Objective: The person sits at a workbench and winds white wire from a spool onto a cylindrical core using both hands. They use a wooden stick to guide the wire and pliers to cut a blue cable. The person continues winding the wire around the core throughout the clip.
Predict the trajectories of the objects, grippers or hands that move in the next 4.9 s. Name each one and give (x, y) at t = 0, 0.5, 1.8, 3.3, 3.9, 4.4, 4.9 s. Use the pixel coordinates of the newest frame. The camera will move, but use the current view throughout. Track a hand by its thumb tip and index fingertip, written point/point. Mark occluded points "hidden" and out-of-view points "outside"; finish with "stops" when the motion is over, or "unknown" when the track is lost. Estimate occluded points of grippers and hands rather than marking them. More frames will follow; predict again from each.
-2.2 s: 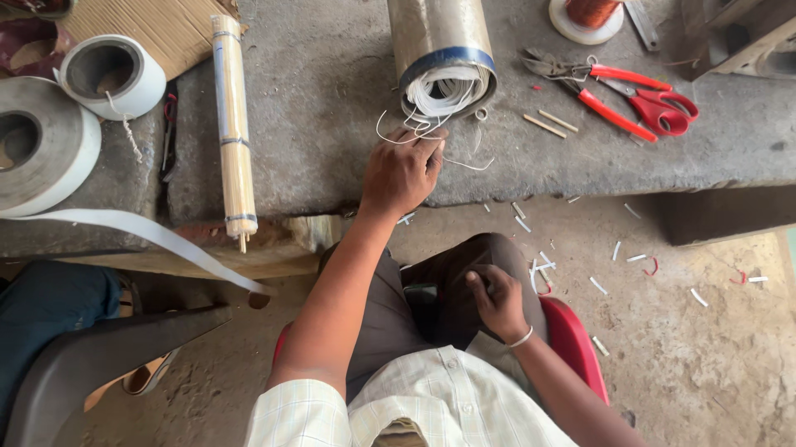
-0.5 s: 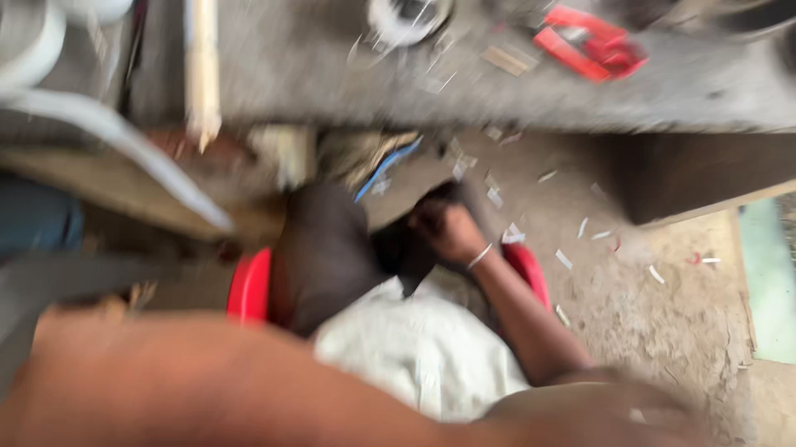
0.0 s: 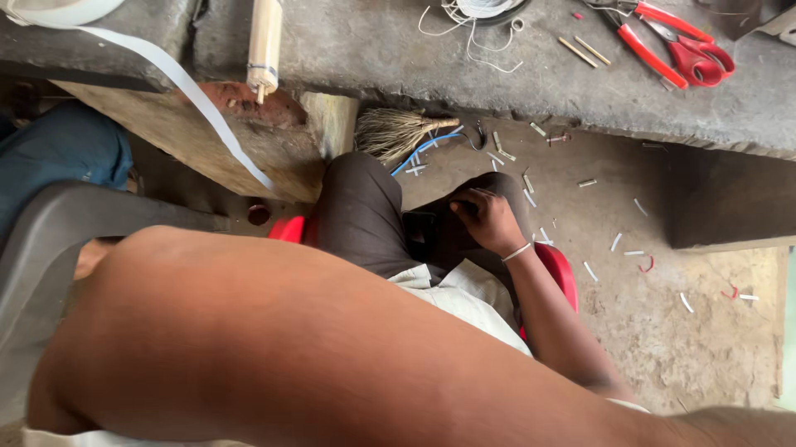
long blue cable: (423, 149) (423, 149) (423, 149) hidden (342, 199) (377, 237) (320, 208)
right hand: (455, 208)/(456, 201) (475, 200)/(479, 190) (526, 157)/(530, 149) (592, 169)/(602, 168) (558, 185)/(563, 183) (460, 141)/(445, 147) (561, 167)/(553, 167)

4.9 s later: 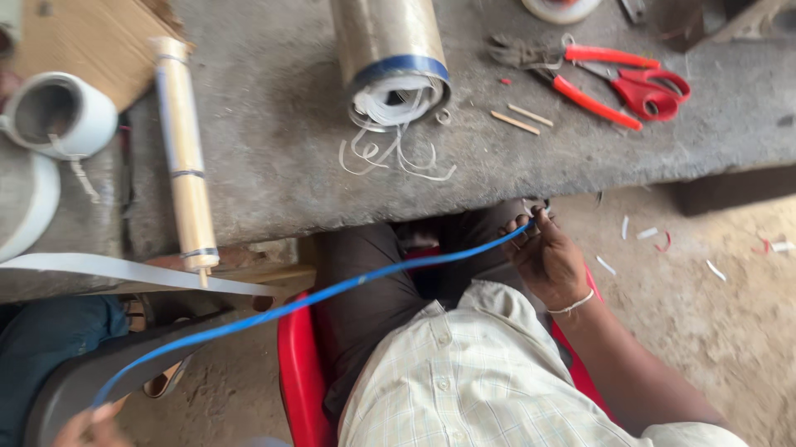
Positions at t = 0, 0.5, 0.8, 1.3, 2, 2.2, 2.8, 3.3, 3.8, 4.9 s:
long blue cable: (311, 299) (376, 294) (378, 297) (432, 299) (352, 305) (340, 304) (335, 310) (332, 309) (335, 303) (373, 296)
orange-handled cutting pliers: (557, 63) (557, 63) (557, 63) (557, 63) (557, 63) (557, 63) (558, 63) (626, 44) (644, 190) (526, 274)
short black cable end piece: hidden (535, 206) (519, 200) (516, 209) (513, 234) (523, 242) (470, 220) (456, 208) (469, 209) (518, 222)
right hand: (543, 213)/(534, 216) (505, 291)/(500, 279) (492, 289)/(482, 269) (519, 263)/(516, 254) (538, 244)/(532, 220) (552, 224)/(534, 204) (590, 110)/(610, 92) (727, 51)/(717, 39) (615, 247)/(581, 210) (526, 315)/(525, 274)

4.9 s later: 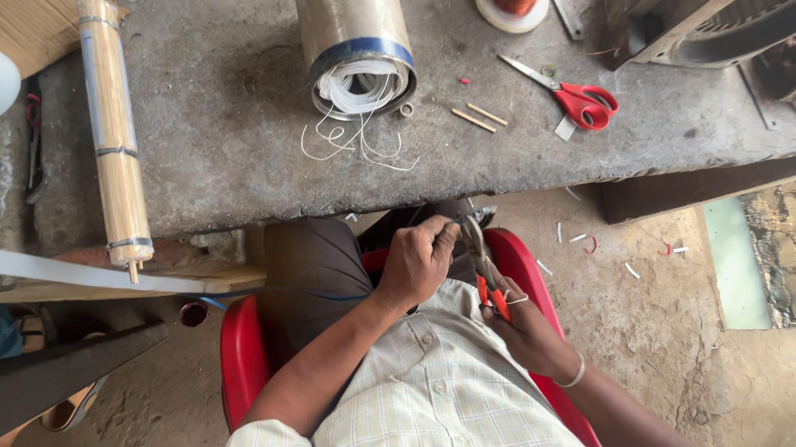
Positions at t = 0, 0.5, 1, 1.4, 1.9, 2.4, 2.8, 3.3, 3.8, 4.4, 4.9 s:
long blue cable: (330, 296) (329, 304) (326, 310) (319, 311) (310, 310) (311, 310) (315, 310) (301, 314) (256, 305) (198, 194) (242, 296)
orange-handled cutting pliers: (484, 269) (475, 276) (468, 278) (469, 278) (464, 281) (464, 275) (464, 280) (477, 277) (492, 265) (512, 253) (521, 115)
short black cable end piece: (478, 217) (475, 229) (464, 235) (468, 241) (452, 244) (448, 244) (448, 250) (446, 257) (417, 268) (237, 6) (237, 6)
left hand: (458, 225)/(455, 236) (462, 240)/(455, 251) (459, 249)/(452, 257) (453, 248)/(448, 255) (446, 254)/(446, 259) (446, 252)/(444, 260) (446, 257)/(443, 268) (436, 262)/(422, 253) (399, 264)/(386, 251) (222, 185)/(184, 150) (347, 240)/(354, 230)
right hand: (483, 310)/(481, 271) (471, 303)/(474, 304) (463, 310)/(463, 299) (470, 309)/(474, 275) (451, 311)/(457, 278) (463, 299)/(462, 275) (460, 304)/(462, 287) (475, 303)/(474, 290) (487, 285)/(478, 268) (509, 278)/(503, 266) (517, 152)/(556, 98)

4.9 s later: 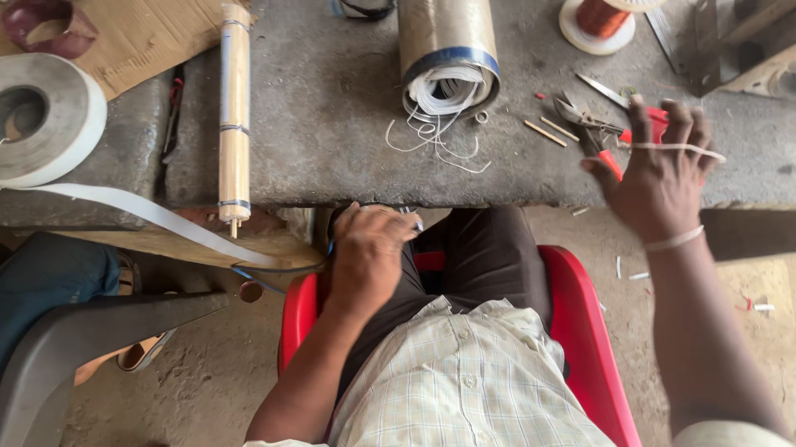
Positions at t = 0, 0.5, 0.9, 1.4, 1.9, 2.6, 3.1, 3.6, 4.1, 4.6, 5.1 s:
metal cylindrical motor core with white windings: (448, 50) (448, 50) (448, 50) (448, 50) (448, 50) (442, 43) (448, 73) (472, 58) (455, 48) (464, 62) (464, 62)
long blue cable: (317, 263) (488, 243) (509, 279) (447, 284) (435, 286) stops
left hand: (411, 231)/(418, 222) (480, 286)/(480, 241) (378, 297)/(372, 285) (415, 328)/(403, 291) (409, 242)/(404, 200) (444, 53)/(464, 19) (455, 135)/(433, 93) (470, 115)/(485, 68) (426, 157)/(431, 136) (437, 130)/(439, 115) (448, 153)/(447, 148)
right hand: (586, 169)/(633, 118) (560, 260)/(549, 259) (737, 274)/(701, 278) (644, 257)/(646, 262) (564, 217)/(564, 212) (478, 77)/(490, 13) (480, 77)/(486, 40) (487, 81)/(505, 28) (481, 87)/(515, 27) (450, 176)/(461, 156) (480, 112)/(476, 113)

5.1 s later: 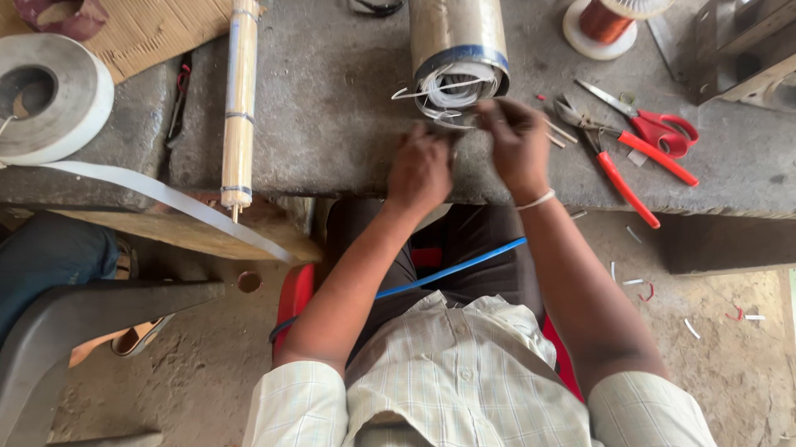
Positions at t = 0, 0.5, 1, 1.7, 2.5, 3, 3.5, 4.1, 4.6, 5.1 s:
metal cylindrical motor core with white windings: (458, 52) (458, 52) (458, 52) (458, 52) (458, 52) (458, 52) (485, 71) (460, 47) (475, 34) (459, 36)
left hand: (446, 150)/(445, 145) (426, 149)/(437, 126) (444, 150)/(443, 141) (432, 143)/(439, 128) (421, 136)/(433, 125) (457, 112)/(444, 122) (434, 116)/(435, 90) (436, 92)/(431, 90) (467, 70)/(468, 49) (424, 83)/(439, 69)
right hand: (478, 111)/(474, 112) (444, 162)/(450, 142) (476, 132)/(483, 137) (450, 168)/(470, 129) (466, 154)/(464, 140) (468, 168)/(460, 149) (455, 125)/(464, 119) (447, 110)/(444, 108) (503, 70)/(504, 62) (468, 83)/(461, 76)

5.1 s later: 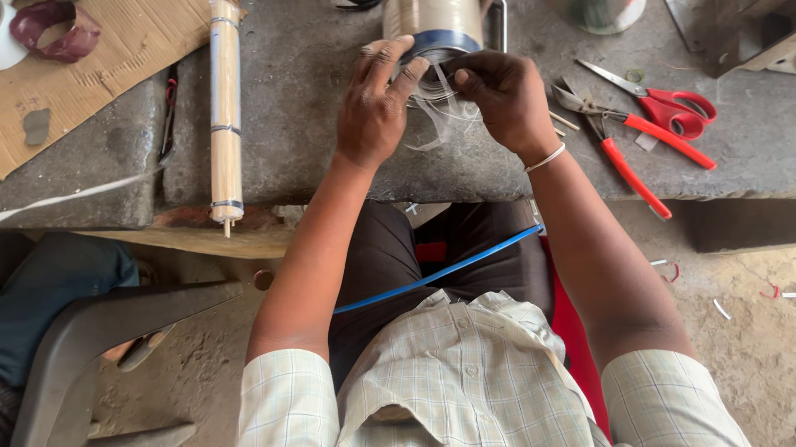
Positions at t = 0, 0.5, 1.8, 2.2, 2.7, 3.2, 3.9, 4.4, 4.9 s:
metal cylindrical motor core with white windings: (433, 31) (425, 21) (450, 69) (429, 20) (434, 26) (432, 27) (445, 31) (449, 30) (454, 24)
left hand: (412, 76)/(426, 61) (423, 68)/(432, 54) (453, 47)/(442, 57) (454, 43)/(445, 45) (455, 53)/(437, 38) (447, 77)/(453, 43) (449, 96)/(445, 52) (448, 100)/(443, 78) (447, 116)/(437, 111)
right hand: (457, 73)/(451, 66) (447, 80)/(441, 76) (461, 82)/(446, 76) (453, 62)/(434, 61) (496, 66)/(500, 68) (497, 77)/(479, 43) (504, 78)/(506, 46) (491, 78)/(508, 67) (490, 76)/(502, 75)

